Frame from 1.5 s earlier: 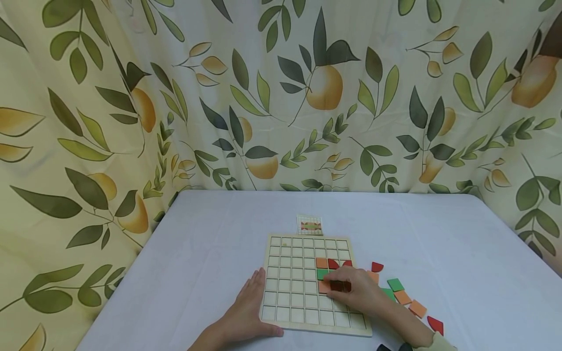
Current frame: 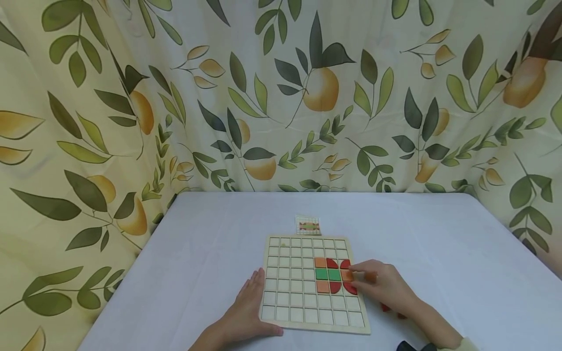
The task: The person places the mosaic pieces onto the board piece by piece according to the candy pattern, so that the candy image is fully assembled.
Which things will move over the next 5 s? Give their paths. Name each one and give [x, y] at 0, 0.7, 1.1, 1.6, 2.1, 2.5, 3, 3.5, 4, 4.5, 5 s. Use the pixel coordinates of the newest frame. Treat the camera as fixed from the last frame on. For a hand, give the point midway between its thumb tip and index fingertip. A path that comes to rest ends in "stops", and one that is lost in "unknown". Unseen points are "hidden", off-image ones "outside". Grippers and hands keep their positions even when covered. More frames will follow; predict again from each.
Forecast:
orange square tile: [371, 277] [371, 277] [370, 275] [370, 276] [370, 275] [370, 275] [358, 269] [346, 265] [333, 262] [321, 261] [315, 261]
right hand: [359, 276] [374, 275] [377, 277] [379, 276] [379, 277] [378, 275] [366, 268] [353, 263] [341, 260] [328, 259] [322, 259]

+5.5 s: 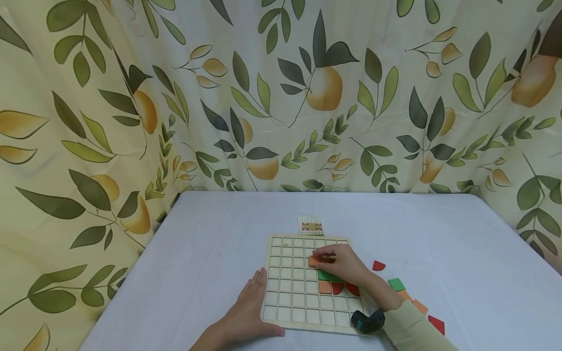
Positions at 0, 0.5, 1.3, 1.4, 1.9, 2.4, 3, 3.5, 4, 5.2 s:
right hand: [322, 259] [320, 260] [318, 261] [318, 261] [318, 261] [326, 260] [347, 268] [362, 274] [380, 276] [399, 281]

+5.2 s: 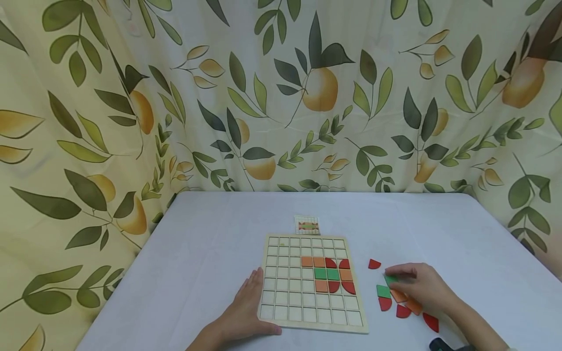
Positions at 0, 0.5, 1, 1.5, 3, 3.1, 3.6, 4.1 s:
green square tile: [391, 280] [391, 278] [390, 277] [373, 275] [312, 275] stops
right hand: [394, 279] [396, 277] [396, 277] [379, 273] [320, 272] [319, 271] stops

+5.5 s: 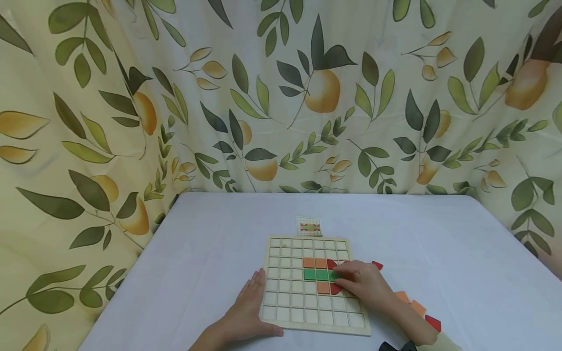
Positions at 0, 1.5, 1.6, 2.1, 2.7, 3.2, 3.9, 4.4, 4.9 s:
orange square tile: [402, 296] [402, 296] [402, 296] [401, 298] [400, 295] [399, 293] [374, 290] [362, 288] [356, 285]
right hand: [342, 275] [401, 286] [402, 288] [407, 295] [408, 295] [406, 294] [382, 288] [369, 286] [363, 283]

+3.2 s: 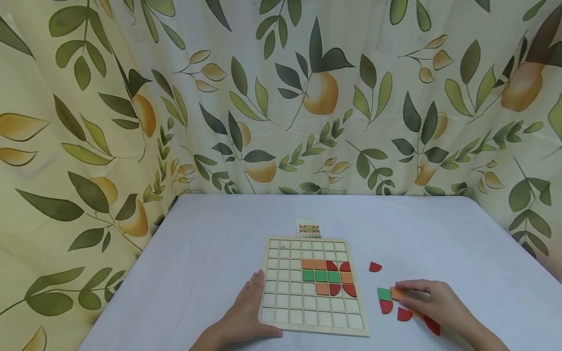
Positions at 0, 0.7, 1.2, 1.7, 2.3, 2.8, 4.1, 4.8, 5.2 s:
orange square tile: [398, 293] [373, 290] [361, 289] [355, 285] [335, 287] [325, 287] [311, 286] stops
right hand: [404, 294] [380, 289] [368, 287] [362, 283] [343, 285] [333, 286] [317, 286] [328, 279] [358, 266]

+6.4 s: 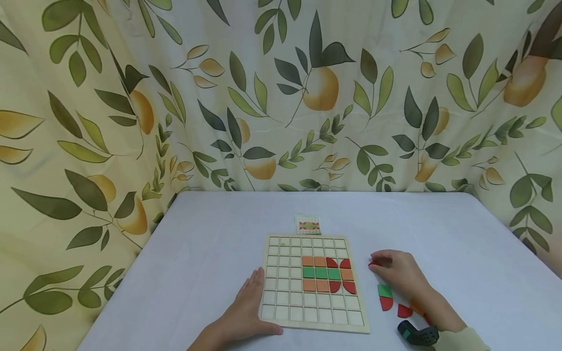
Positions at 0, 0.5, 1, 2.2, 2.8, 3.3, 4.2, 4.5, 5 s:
red quarter-circle tile: [374, 262] [374, 262] [375, 265] [375, 265] [374, 268] [371, 267] [353, 261] [343, 259] [326, 259]
right hand: [377, 261] [380, 260] [384, 264] [381, 262] [380, 266] [378, 265] [361, 257] [352, 256] [334, 256]

